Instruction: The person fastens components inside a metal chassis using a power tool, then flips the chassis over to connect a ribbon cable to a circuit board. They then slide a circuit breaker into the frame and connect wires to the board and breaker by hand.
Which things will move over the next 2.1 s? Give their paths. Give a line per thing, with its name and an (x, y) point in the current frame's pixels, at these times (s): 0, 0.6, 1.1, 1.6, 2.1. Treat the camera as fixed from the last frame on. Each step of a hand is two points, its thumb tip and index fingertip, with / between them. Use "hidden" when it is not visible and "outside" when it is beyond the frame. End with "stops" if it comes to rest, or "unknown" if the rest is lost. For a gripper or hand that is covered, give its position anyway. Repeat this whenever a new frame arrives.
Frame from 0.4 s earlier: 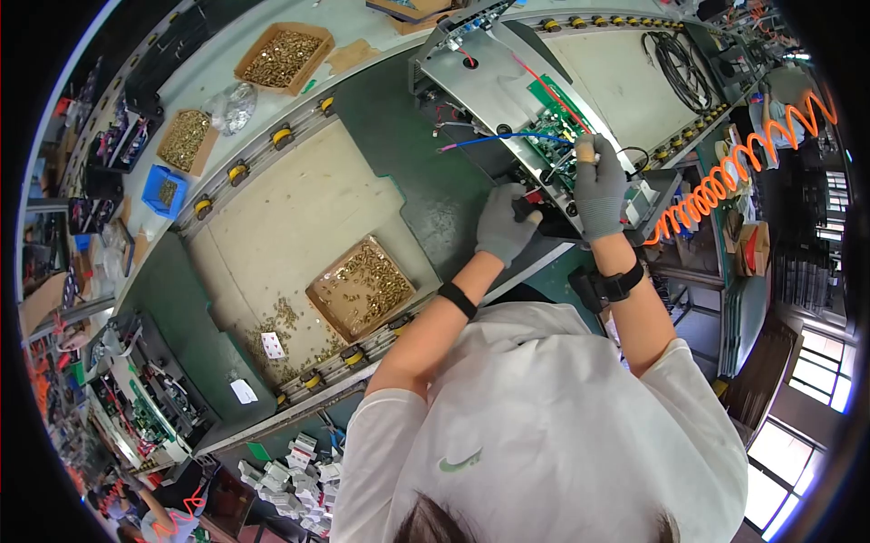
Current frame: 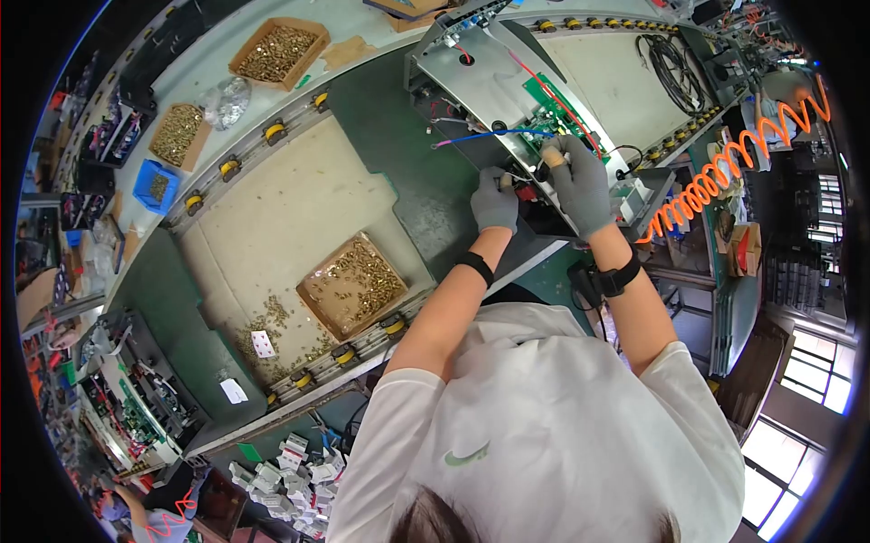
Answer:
thin grey wire with white connector: (517, 182) (530, 178) (545, 173) (541, 156) (532, 188)
left hand: (508, 179)/(500, 174) (525, 192)/(526, 177) (547, 212)/(549, 199) (540, 165)/(535, 155) (520, 173)/(526, 180)
right hand: (546, 151)/(549, 151) (570, 145)/(567, 141) (584, 128)/(581, 127) (570, 141)/(563, 135) (619, 83)/(617, 74)

